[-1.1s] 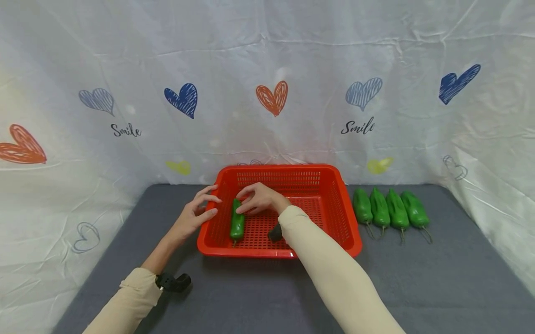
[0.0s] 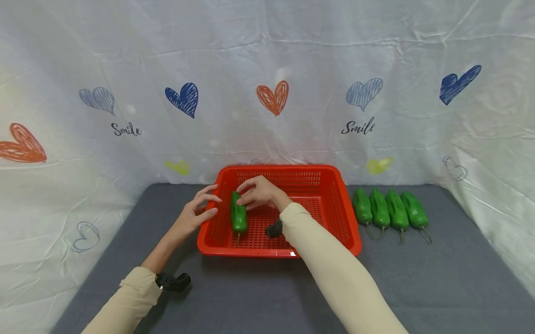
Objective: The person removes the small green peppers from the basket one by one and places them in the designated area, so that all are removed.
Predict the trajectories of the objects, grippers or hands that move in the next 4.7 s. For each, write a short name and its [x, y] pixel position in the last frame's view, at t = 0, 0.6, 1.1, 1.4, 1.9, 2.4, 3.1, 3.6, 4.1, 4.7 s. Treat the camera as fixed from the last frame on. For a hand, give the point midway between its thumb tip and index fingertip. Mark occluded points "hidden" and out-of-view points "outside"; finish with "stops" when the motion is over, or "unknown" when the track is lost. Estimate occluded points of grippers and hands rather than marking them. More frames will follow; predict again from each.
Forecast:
small green pepper: [238, 213] [236, 201] [256, 192] [270, 189] [295, 185] [319, 184] [354, 188] [376, 190] [398, 198] [419, 204]
right hand: [234, 198] [234, 185] [252, 175] [267, 171] [293, 167] [319, 166] [355, 170] [377, 172] [401, 181] [423, 187]

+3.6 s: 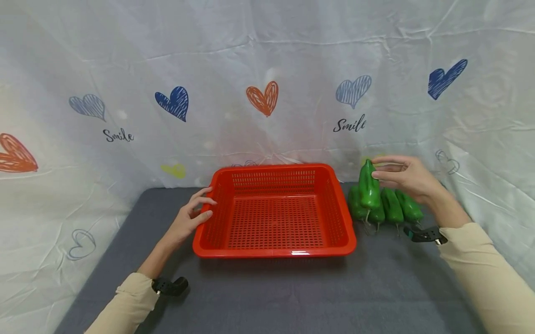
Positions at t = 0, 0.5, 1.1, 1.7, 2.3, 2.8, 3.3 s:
small green pepper: [369, 186] [391, 194] [413, 199] [429, 201] [429, 203] [429, 205] [428, 207]
right hand: [370, 169] [393, 177] [415, 183] [428, 185] [428, 188] [427, 191] [427, 193]

